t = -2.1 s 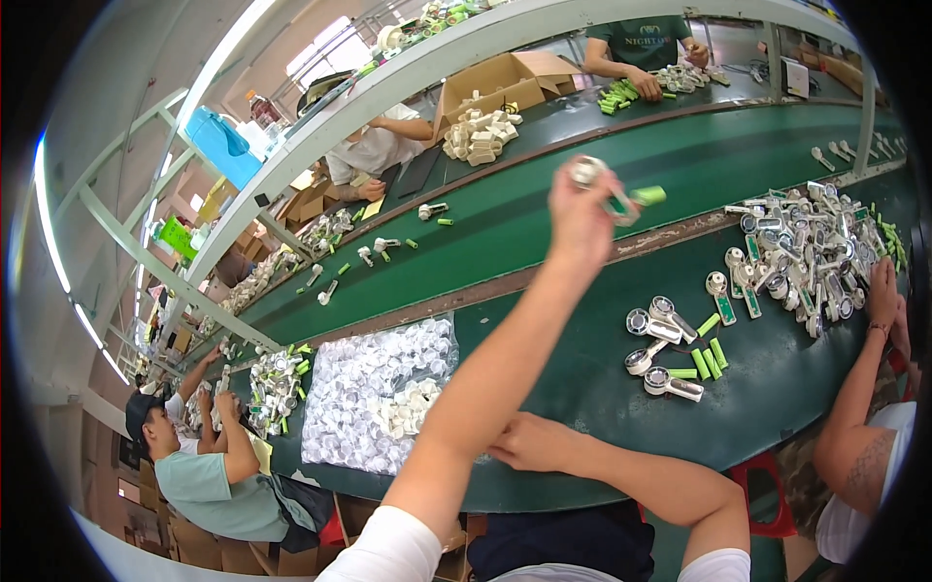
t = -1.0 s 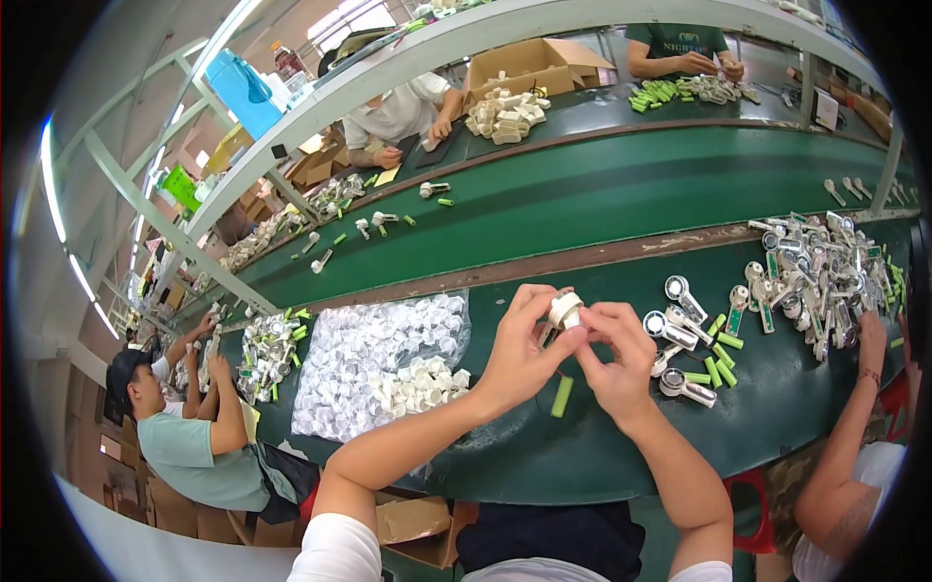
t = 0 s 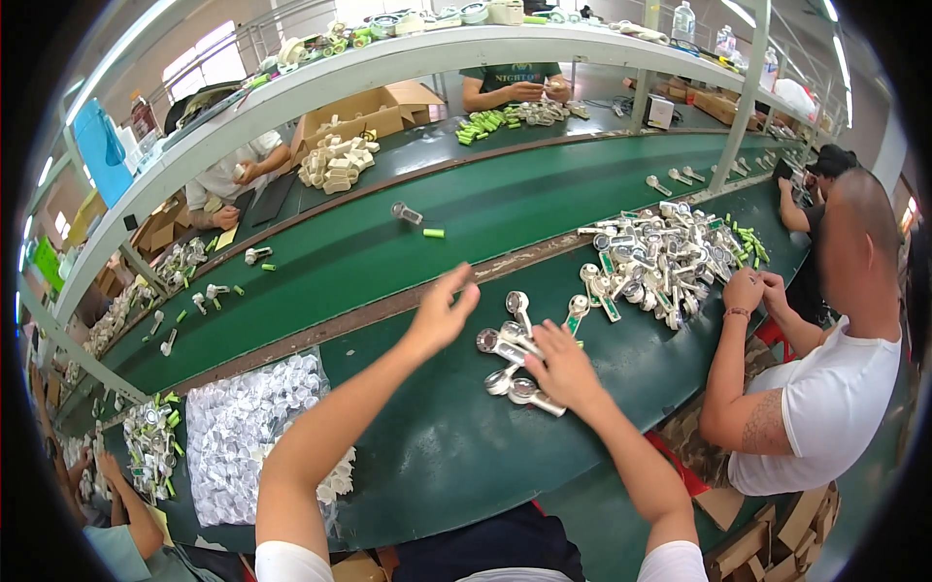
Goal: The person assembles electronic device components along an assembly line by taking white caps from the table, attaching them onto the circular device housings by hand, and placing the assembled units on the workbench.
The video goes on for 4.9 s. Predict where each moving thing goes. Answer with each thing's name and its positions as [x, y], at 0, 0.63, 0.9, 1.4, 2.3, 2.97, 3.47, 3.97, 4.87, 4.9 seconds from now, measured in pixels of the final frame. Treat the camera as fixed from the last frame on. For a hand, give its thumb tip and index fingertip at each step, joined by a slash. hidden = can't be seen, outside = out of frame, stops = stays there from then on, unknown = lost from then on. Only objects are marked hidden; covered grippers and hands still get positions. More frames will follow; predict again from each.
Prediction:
white fan housing with wired green battery: [518, 308] [518, 308] [518, 308] [423, 308] [308, 521] [324, 496] [321, 494] [337, 456] [269, 268] [269, 268]
white fan housing with wired green battery: [534, 396] [424, 448] [416, 452] stops
white fan housing with wired green battery: [575, 314] [478, 364] [468, 354] stops
small white plastic cap: hidden hidden hidden hidden [390, 476] [368, 465] [368, 476] [371, 425] hidden hidden
left hand: [471, 289]/[462, 267] [433, 440]/[430, 402] [437, 431]/[436, 391] [421, 311]/[418, 290] [297, 504]/[316, 480] [331, 479]/[342, 460] [374, 485]/[356, 463] [370, 473]/[357, 456] [360, 437]/[345, 423] [367, 416]/[352, 403]
right hand: [526, 359]/[536, 331] [499, 353]/[489, 340] [539, 321]/[534, 307] [480, 339]/[473, 309] [385, 477]/[383, 460] [375, 479]/[358, 456] [382, 485]/[364, 460] [376, 422]/[374, 410] [401, 479]/[397, 468] [408, 488]/[403, 479]

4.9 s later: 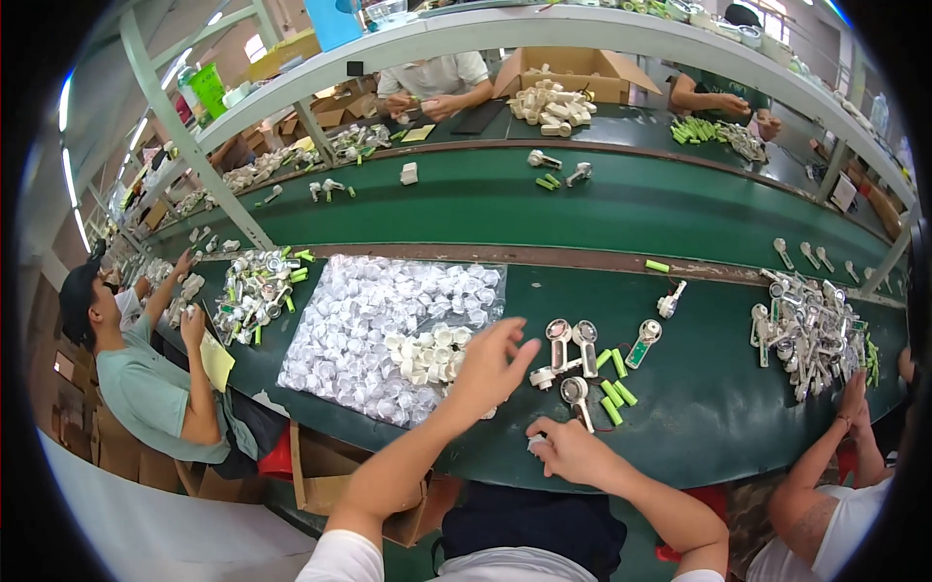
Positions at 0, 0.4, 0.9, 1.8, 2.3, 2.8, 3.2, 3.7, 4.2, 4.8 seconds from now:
white fan housing with wired green battery: [558, 342] [557, 321] [544, 362] [557, 272] [548, 195] stops
white fan housing with wired green battery: [552, 374] [552, 374] [552, 374] [552, 374] [553, 368] [554, 362] [544, 343] [520, 348] [489, 351] [486, 369]
small white plastic cap: [536, 444] [531, 439] [565, 353] [581, 257] hidden hidden hidden hidden hidden hidden
small white plastic cap: hidden hidden hidden hidden [497, 371] [531, 319] [530, 292] [552, 327] [533, 348] [551, 358]
left hand: [532, 354]/[522, 336] [560, 321]/[560, 299] [545, 365]/[549, 317] [540, 373]/[523, 345] [556, 419]/[550, 383] [553, 362]/[548, 347] [520, 329]/[517, 310] [515, 325]/[524, 306] [543, 359]/[519, 324] [552, 371]/[535, 337]
right hand: [534, 437]/[531, 426] [530, 446]/[534, 430] [559, 372]/[566, 343] [597, 273]/[590, 271] [500, 378]/[492, 363] [530, 315]/[542, 305] [530, 305]/[532, 292] [555, 347]/[550, 311] [543, 365]/[541, 335] [557, 356]/[554, 334]

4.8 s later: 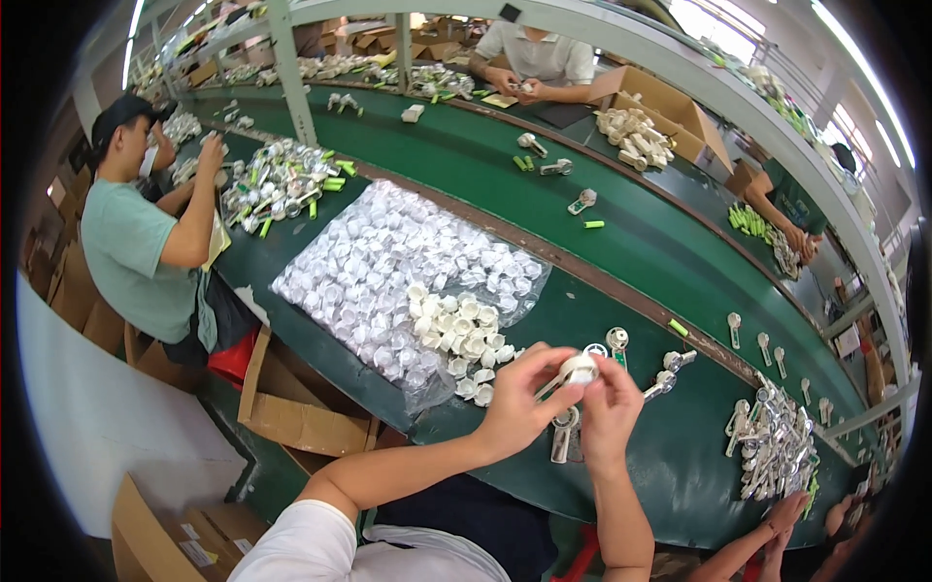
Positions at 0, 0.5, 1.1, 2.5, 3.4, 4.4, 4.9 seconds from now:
white fan housing with wired green battery: [569, 374] [620, 199] stops
white fan housing with wired green battery: [562, 434] [559, 445] [517, 385] [545, 393] [664, 240] stops
white fan housing with wired green battery: [601, 374] [601, 374] [601, 374] [601, 374] [601, 374] [592, 367] [586, 388]
small white plastic cap: hidden [522, 359] [548, 368] [549, 389] hidden hidden hidden
small white plastic cap: hidden hidden hidden hidden [526, 405] [598, 364] [584, 387]
left hand: [581, 388]/[576, 349] [563, 446]/[573, 416] [502, 368]/[504, 341] [548, 396]/[543, 370] [581, 351]/[565, 339] [582, 357]/[589, 346] [582, 405]/[583, 374]
right hand: [587, 376]/[589, 353] [541, 356]/[541, 334] [548, 362]/[558, 348] [551, 390]/[555, 362] [527, 399]/[533, 398] [589, 376]/[609, 354] [588, 394]/[594, 359]

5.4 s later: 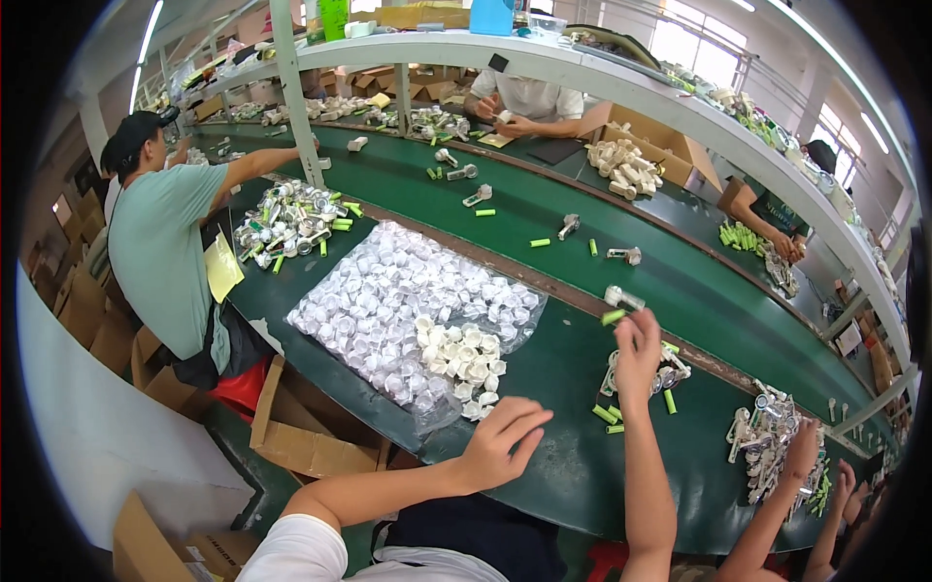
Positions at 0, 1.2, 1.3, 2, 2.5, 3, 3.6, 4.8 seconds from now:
white fan housing with wired green battery: [623, 298] [643, 249] stops
white fan housing with wired green battery: hidden [616, 393] [609, 390] [572, 361] [588, 382] [590, 405] [660, 275] [660, 275]
white fan housing with wired green battery: [610, 365] [610, 365] [610, 365] [610, 365] [610, 365] [610, 365] hidden [589, 332]
small white plastic cap: hidden [532, 444] [533, 445] [605, 407] [584, 392] [578, 420] hidden hidden
left hand: [540, 431]/[546, 413] [593, 383]/[621, 383] [589, 381]/[615, 378] [553, 352]/[566, 318] [583, 404]/[576, 375] [575, 437]/[578, 393] [549, 458]/[553, 436] [588, 337]/[587, 289]
right hand: [613, 330]/[622, 316] [530, 454]/[530, 432] [533, 457]/[533, 438] [589, 420]/[610, 398] [579, 404]/[599, 383] [580, 430]/[592, 385] [553, 357]/[556, 328] [556, 421]/[569, 398]

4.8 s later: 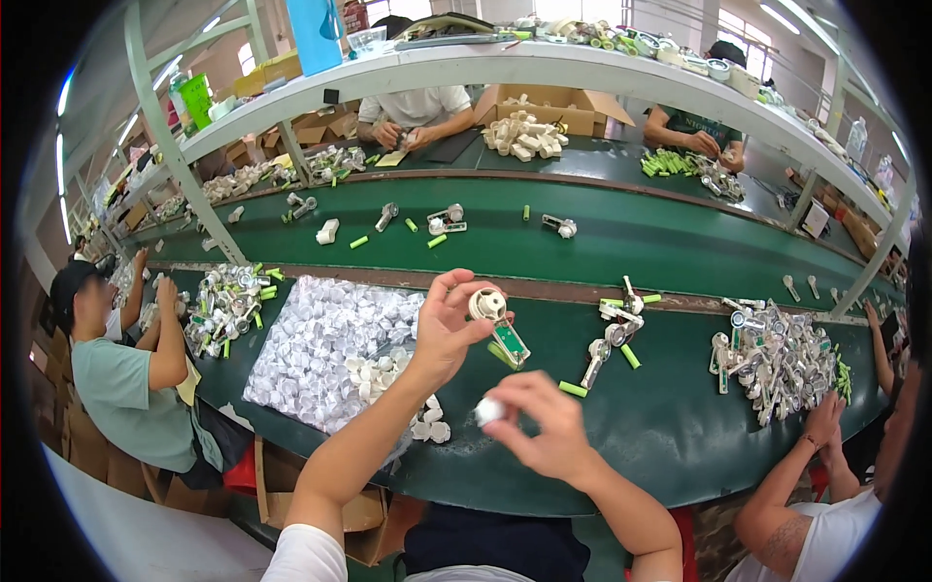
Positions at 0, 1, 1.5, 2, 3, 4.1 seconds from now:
white fan housing with wired green battery: [498, 323] [486, 372] [473, 383] [475, 398] [489, 343] [523, 352]
small white plastic cap: [488, 412] [518, 368] [510, 383] [513, 393] [479, 332] [479, 342]
left hand: [496, 329]/[482, 280] [506, 384]/[508, 345] [511, 394]/[505, 354] [513, 405]/[503, 372] [489, 339]/[478, 322] [486, 350]/[471, 335]
right hand: [491, 422]/[494, 397] [511, 388]/[520, 361] [514, 402]/[516, 370] [516, 398]/[508, 359] [508, 371]/[519, 362] [510, 379]/[519, 376]

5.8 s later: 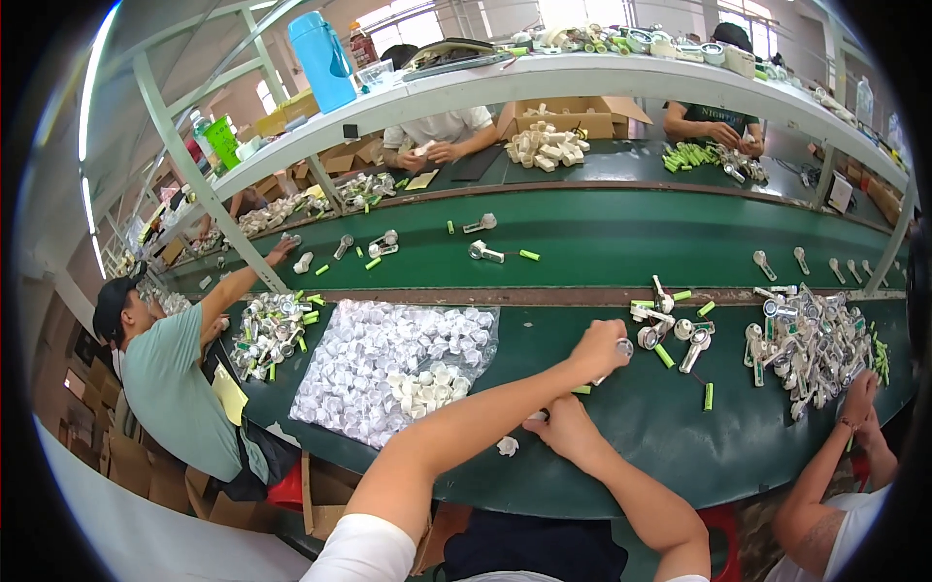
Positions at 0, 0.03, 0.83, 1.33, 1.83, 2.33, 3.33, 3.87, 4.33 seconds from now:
white fan housing with wired green battery: [616, 356] [612, 349] [559, 354] [557, 364] [541, 387] [502, 292] [505, 248] stops
white fan housing with wired green battery: [695, 349] [695, 349] [695, 349] [695, 349] [695, 349] [695, 349] [484, 270] [558, 359] [544, 362]
small white plastic cap: [536, 418] [537, 415] [578, 359] [562, 372] [545, 401] hidden hidden hidden hidden
small white plastic cap: [507, 445] [507, 445] [507, 445] [507, 445] [507, 445] [507, 445] [509, 441] [575, 364] [557, 367]
left hand: [624, 357]/[619, 327] [619, 352]/[615, 322] [551, 337]/[564, 317] [560, 364]/[565, 351] [547, 415]/[541, 382] [500, 269]/[506, 279] [472, 263]/[478, 254] [562, 381]/[564, 353] [555, 377]/[552, 352]
right hand: [531, 417]/[531, 400] [533, 419]/[532, 401] [569, 376]/[581, 348] [557, 381]/[566, 362] [540, 409]/[551, 370] [520, 422]/[527, 394] [508, 456]/[517, 437] [570, 376]/[584, 354] [562, 384]/[568, 351]

